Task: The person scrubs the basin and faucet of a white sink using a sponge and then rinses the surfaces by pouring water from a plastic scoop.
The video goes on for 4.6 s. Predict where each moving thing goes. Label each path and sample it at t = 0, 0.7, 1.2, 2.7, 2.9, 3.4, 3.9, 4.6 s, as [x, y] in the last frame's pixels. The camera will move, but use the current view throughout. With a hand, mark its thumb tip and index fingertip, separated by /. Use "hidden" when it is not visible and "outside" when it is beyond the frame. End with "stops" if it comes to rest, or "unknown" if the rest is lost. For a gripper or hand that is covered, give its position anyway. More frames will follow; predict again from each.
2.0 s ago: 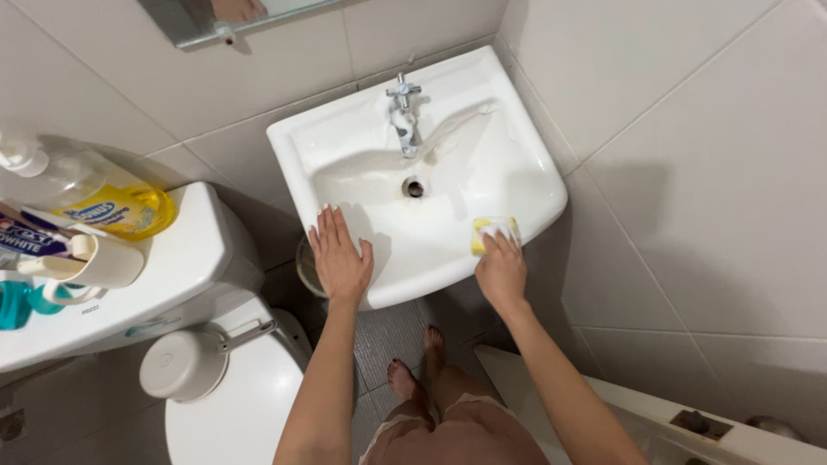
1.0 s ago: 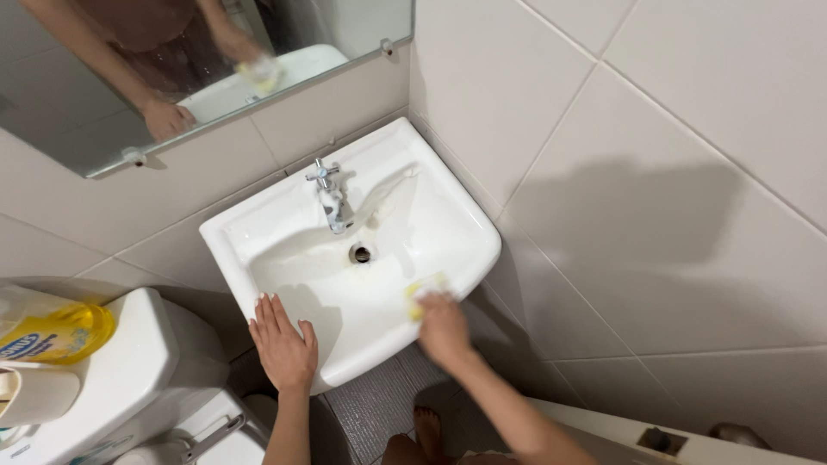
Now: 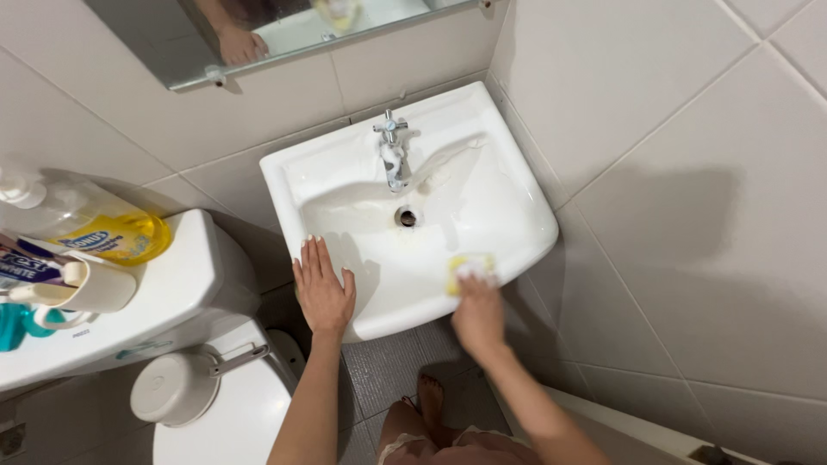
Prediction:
yellow soapy sponge: [472, 273] [517, 250] [535, 238] [525, 216] [539, 220] [538, 205] [473, 284] [532, 248]
right hand: [474, 300]/[466, 276] [512, 276]/[511, 255] [531, 266]/[528, 240] [519, 237]/[518, 215] [529, 247]/[532, 219] [534, 231]/[536, 204] [487, 313]/[478, 292] [523, 279]/[523, 253]

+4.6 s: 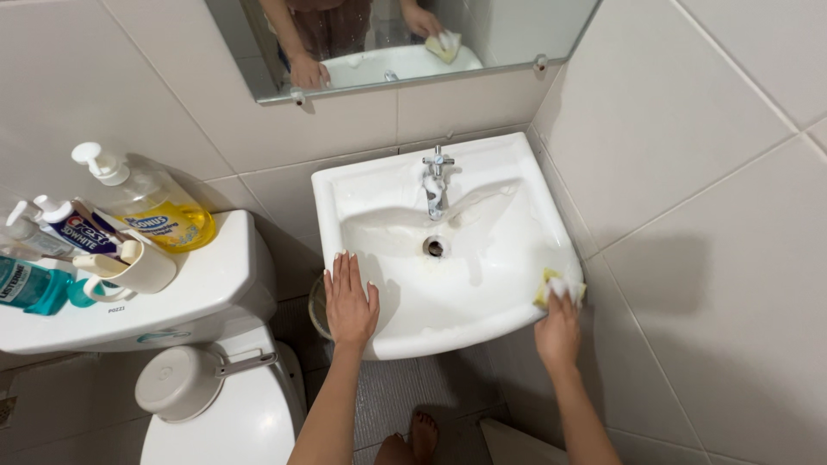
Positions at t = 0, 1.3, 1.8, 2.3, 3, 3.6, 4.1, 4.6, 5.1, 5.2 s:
yellow soapy sponge: [558, 289] [455, 328] [458, 327] [412, 338] [383, 345] [358, 335] [346, 305] [345, 271] [340, 255] [339, 262]
left hand: [368, 282]/[351, 255] [366, 284]/[349, 256] [364, 285]/[348, 256] [362, 284]/[346, 256] [327, 276]/[317, 253] [276, 279]/[310, 259] [264, 291]/[300, 266] [262, 303]/[298, 275] stops
right hand: [546, 317]/[548, 292] [463, 364]/[451, 333] [473, 363]/[462, 336] [428, 376]/[412, 347] [408, 375]/[380, 358] [377, 351]/[355, 338] [371, 323]/[343, 311] [377, 279]/[350, 277] [364, 267]/[344, 263] [364, 278]/[343, 271]

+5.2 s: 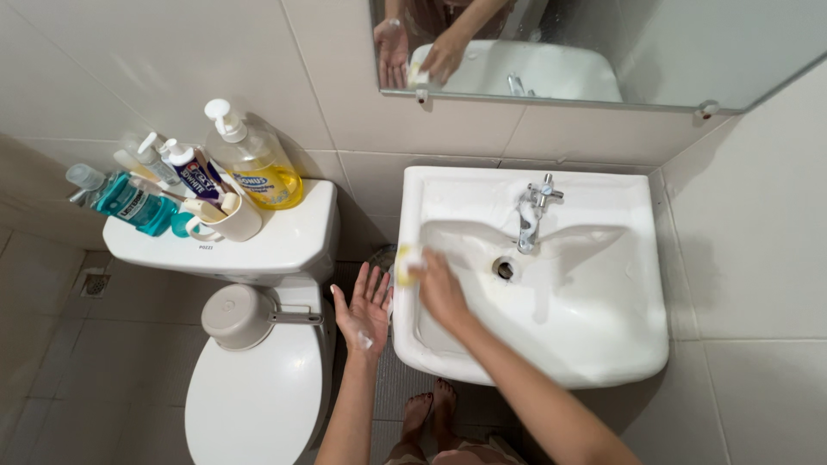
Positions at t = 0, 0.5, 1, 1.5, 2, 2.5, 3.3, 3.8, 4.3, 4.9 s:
yellow soapy sponge: [408, 265] [404, 293] [400, 305] [400, 317] [408, 330] [403, 332] [410, 227] [399, 241] [400, 223] [400, 207]
right hand: [429, 288]/[410, 275] [429, 306]/[405, 298] [424, 323]/[400, 311] [427, 337]/[404, 321] [425, 344]/[402, 329] [421, 347]/[402, 334] [423, 245]/[407, 233] [405, 247]/[404, 239] [410, 232]/[398, 223] [411, 223]/[395, 209]

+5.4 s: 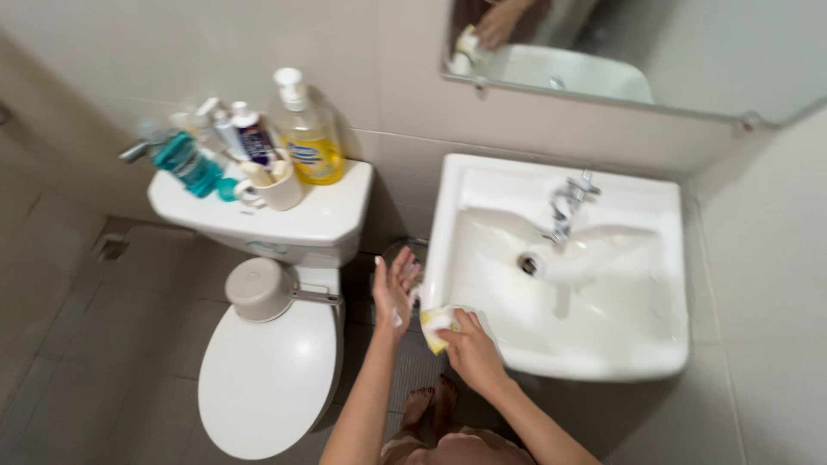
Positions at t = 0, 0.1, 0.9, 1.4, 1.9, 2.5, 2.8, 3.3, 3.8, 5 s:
yellow soapy sponge: [439, 328] [460, 338] [439, 269] [451, 306] [456, 241] [468, 230] [467, 233] [460, 233] [474, 234] [502, 235]
left hand: [377, 259]/[407, 249] [382, 256]/[412, 248] [374, 258]/[403, 250] [414, 251]/[421, 241] [432, 235]/[429, 217] stops
right hand: [455, 347]/[440, 335] [478, 349]/[459, 337] [450, 289]/[445, 270] [459, 317]/[452, 304] [460, 246]/[458, 235] [469, 235]/[469, 227] [471, 236]/[470, 228] [461, 236]/[465, 230] [476, 237]/[478, 231] [505, 239]/[518, 236]

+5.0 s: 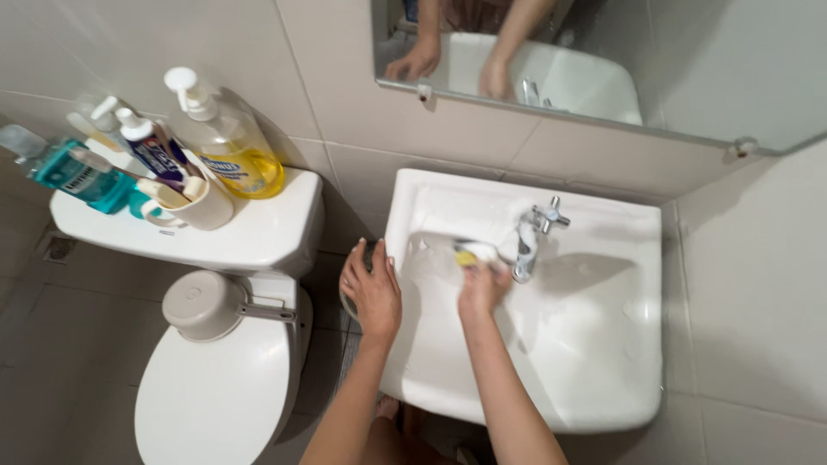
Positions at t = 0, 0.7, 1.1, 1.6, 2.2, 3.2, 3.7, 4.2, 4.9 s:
yellow soapy sponge: [473, 256] [427, 247] [437, 259] [465, 262] [465, 262] [424, 252] [449, 255] [483, 267] [533, 276]
left hand: [389, 261]/[381, 244] [392, 262]/[382, 243] [392, 261]/[382, 242] [392, 259]/[389, 233] [408, 251]/[396, 223] [408, 249]/[396, 220] stops
right hand: [475, 261]/[490, 257] [424, 262]/[428, 252] [437, 273]/[438, 256] [458, 279]/[463, 264] [453, 278]/[461, 257] [426, 262]/[428, 247] [444, 263]/[451, 252] [485, 267]/[494, 258] [533, 270]/[543, 263]

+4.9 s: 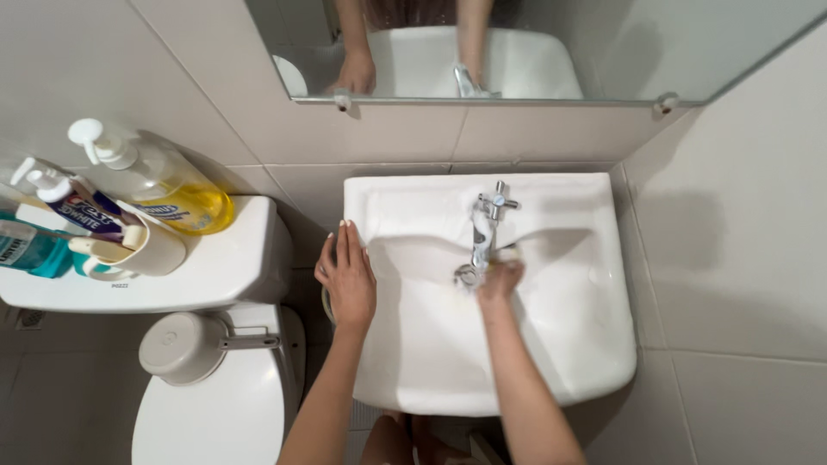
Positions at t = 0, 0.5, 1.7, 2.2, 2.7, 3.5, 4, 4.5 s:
yellow soapy sponge: [505, 256] [439, 253] [461, 258] [411, 250] [505, 255] [476, 264] [483, 269] [532, 245]
left hand: [365, 252]/[350, 224] [366, 249]/[351, 221] [365, 247]/[350, 219] [366, 248]/[351, 220] [364, 247]/[351, 219] [374, 262]/[377, 219] stops
right hand: [504, 250]/[513, 242] [444, 254]/[457, 253] [453, 271]/[467, 257] [400, 261]/[420, 255] [508, 257]/[518, 252] [500, 262]/[494, 255] [503, 256]/[508, 243] [541, 246]/[544, 240]

